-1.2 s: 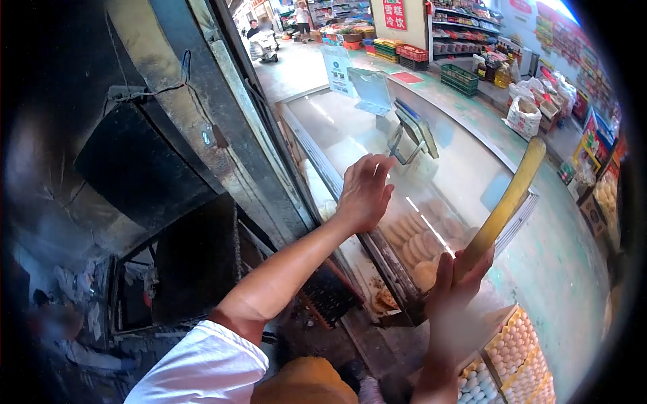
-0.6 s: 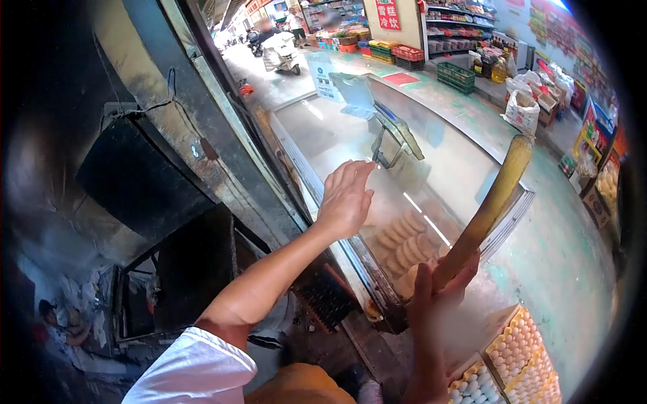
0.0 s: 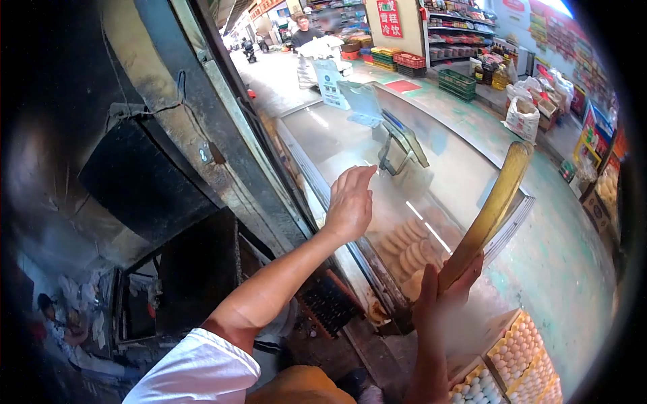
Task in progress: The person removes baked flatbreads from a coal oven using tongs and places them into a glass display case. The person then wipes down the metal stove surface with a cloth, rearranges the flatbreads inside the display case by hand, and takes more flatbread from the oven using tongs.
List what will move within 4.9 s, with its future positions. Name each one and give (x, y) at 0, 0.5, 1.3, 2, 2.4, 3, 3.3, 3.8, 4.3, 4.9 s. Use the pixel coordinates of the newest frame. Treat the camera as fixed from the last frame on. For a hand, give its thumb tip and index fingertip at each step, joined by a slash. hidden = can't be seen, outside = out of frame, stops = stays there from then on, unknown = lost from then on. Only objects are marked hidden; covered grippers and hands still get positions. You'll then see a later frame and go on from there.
long bamboo tongs: (490, 219) (494, 235) outside outside outside (172, 392) (160, 374) (154, 346) (155, 318) (203, 262)
dark square metal oven cover plate: (199, 273) (199, 273) (199, 273) (199, 273) (199, 273) (199, 273) (189, 285) (158, 299) (149, 304) (135, 289)
left hand: (368, 192)/(373, 167) (357, 212)/(359, 185) (219, 368)/(223, 363) (164, 374)/(167, 378) (140, 309)/(141, 308) (151, 299)/(152, 296) (147, 299)/(148, 298) (129, 306)/(133, 303) (122, 309)/(124, 308) (145, 366)/(148, 367)
right hand: (436, 267)/(480, 248) (436, 281)/(482, 262) outside outside outside (160, 391)/(168, 400) (149, 374)/(154, 380) (142, 351)/(154, 356) (147, 332)/(159, 332) (200, 271)/(211, 266)

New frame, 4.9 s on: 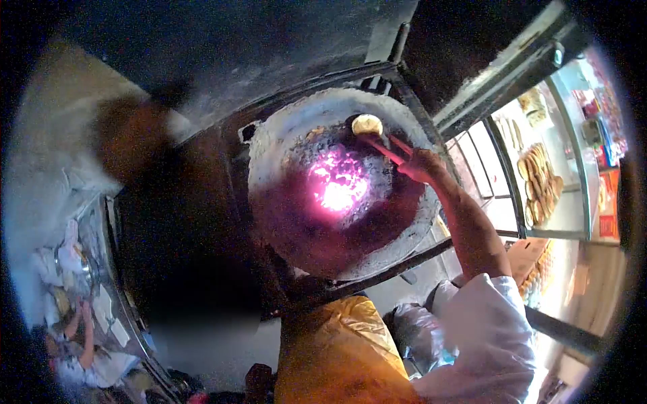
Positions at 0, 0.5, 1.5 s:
long bamboo tongs: (391, 153) (382, 152) (505, 291)
dark square metal oven cover plate: (184, 234) (188, 240) (323, 328)
round baked flatbread: (367, 126) (359, 129) (512, 242)
left hand: (269, 369)/(266, 366) (282, 366)/(279, 364) (448, 298)/(449, 296)
right hand: (398, 170)/(410, 160) (384, 170)/(393, 161) (505, 305)/(495, 303)

